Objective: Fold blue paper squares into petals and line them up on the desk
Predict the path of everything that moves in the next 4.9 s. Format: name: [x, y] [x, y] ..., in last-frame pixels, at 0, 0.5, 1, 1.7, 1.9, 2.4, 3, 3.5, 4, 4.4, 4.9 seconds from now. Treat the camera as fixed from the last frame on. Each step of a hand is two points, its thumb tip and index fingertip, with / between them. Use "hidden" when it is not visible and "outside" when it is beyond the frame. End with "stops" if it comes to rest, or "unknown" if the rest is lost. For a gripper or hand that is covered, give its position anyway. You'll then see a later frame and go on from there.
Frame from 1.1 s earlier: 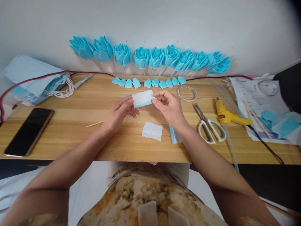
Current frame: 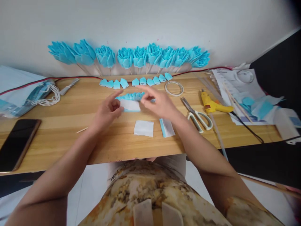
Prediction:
blue and white paper square: [130, 105] [132, 116] stops
white-handled scissors: [195, 116] [195, 116] [203, 116] [224, 148] [204, 148] [180, 137] [180, 130] [182, 135] [189, 141] [185, 139] [182, 139]
thin white tape roll: [174, 89] [174, 89] [176, 89] [179, 98] [167, 99] [168, 103] [170, 106] [167, 104] [162, 105] stops
left hand: [126, 109]/[125, 90] [122, 107]/[122, 95] [173, 95]/[173, 96] [175, 98]/[169, 98] [164, 93]/[154, 99] [165, 101]/[157, 110] [168, 104]/[161, 114] [163, 108]/[162, 114] [159, 98]/[145, 113] [155, 102]/[151, 112] [156, 98]/[156, 107]
right hand: [144, 101]/[135, 88] [199, 116]/[200, 112] [200, 120]/[203, 112] [226, 156]/[196, 129] [215, 154]/[175, 132] [191, 135]/[157, 131] [189, 122]/[158, 129] [186, 131]/[155, 127] [199, 141]/[165, 132] [195, 139]/[164, 132] [191, 141]/[163, 133]

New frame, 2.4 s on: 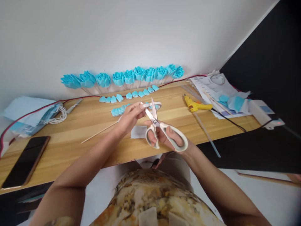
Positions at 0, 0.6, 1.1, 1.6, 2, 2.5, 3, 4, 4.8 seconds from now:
white-handled scissors: [159, 127] [159, 122] [160, 125] [166, 130] [165, 130] [163, 130] [160, 129] [161, 125] [166, 131]
left hand: [147, 104]/[144, 112] [149, 106]/[148, 115] [149, 111]/[150, 116] [144, 103]/[136, 117] [142, 107]/[140, 115] [142, 104]/[144, 111] [144, 105]/[143, 114] [145, 110]/[146, 111] [144, 104]/[142, 114]
right hand: [167, 125]/[145, 128] [165, 116]/[146, 126] [163, 122]/[143, 125] [175, 130]/[153, 129] [173, 129]/[152, 129] [171, 132]/[152, 130] [167, 129]/[148, 131] [166, 120]/[145, 124] [172, 135]/[152, 132]

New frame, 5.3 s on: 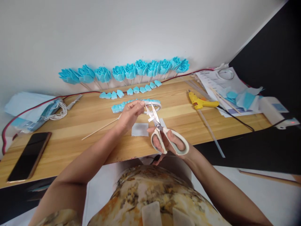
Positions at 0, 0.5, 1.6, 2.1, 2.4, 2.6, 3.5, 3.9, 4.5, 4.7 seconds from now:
white-handled scissors: [162, 129] [159, 127] [159, 128] [157, 124] [159, 124] [160, 123] [166, 129] [164, 130] [157, 121] [156, 121]
right hand: [169, 130]/[148, 133] [167, 125]/[147, 132] [165, 126]/[147, 131] [163, 121]/[143, 126] [163, 121]/[147, 128] [166, 120]/[147, 128] [174, 135]/[151, 129] [173, 130]/[150, 135] [164, 119]/[144, 126] [164, 119]/[143, 124]

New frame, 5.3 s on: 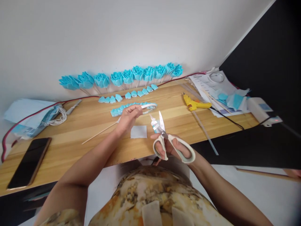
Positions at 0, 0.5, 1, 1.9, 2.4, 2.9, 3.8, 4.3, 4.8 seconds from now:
white-handled scissors: [166, 137] [166, 135] [161, 129] [160, 129] [157, 126] [151, 121] [150, 118] [147, 114] [148, 114]
left hand: [143, 107]/[142, 112] [140, 105]/[139, 112] [139, 106]/[139, 110] [138, 102]/[138, 111] [137, 102]/[138, 110] [139, 103]/[137, 112] stops
right hand: [174, 139]/[152, 140] [174, 135]/[154, 137] [168, 129]/[150, 133] [168, 128]/[147, 133] [164, 126]/[146, 131] [158, 120]/[139, 125] [155, 116]/[137, 122] [153, 109]/[137, 119] [152, 109]/[136, 116]

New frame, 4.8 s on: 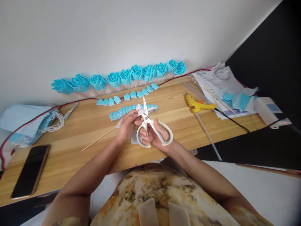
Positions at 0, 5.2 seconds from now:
white-handled scissors: [149, 122] [174, 124]
right hand: [153, 117]/[137, 125] [180, 127]/[178, 121]

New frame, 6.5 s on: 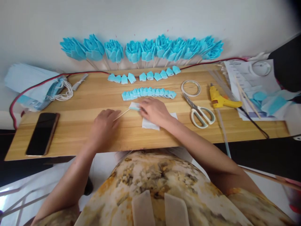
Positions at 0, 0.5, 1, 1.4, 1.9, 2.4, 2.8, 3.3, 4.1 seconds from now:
blue and white paper square: [136, 107] [152, 94] [146, 92] [148, 97] [151, 98] [150, 97] [149, 99] [151, 100] [153, 98]
left hand: [118, 119]/[120, 114] [129, 115]/[135, 112] [145, 93]/[146, 83] [148, 96]/[148, 85] [147, 93]/[152, 90] [153, 100]/[151, 87] [151, 101]/[149, 86] [152, 102]/[149, 86] [148, 101]/[146, 86]
right hand: [143, 108]/[142, 109] [157, 98]/[158, 101] [168, 91]/[159, 82] [157, 100]/[154, 98] [158, 97]/[159, 100] [158, 98]/[159, 100] [158, 98]/[158, 90] [157, 102]/[154, 89] [161, 95]/[160, 95]

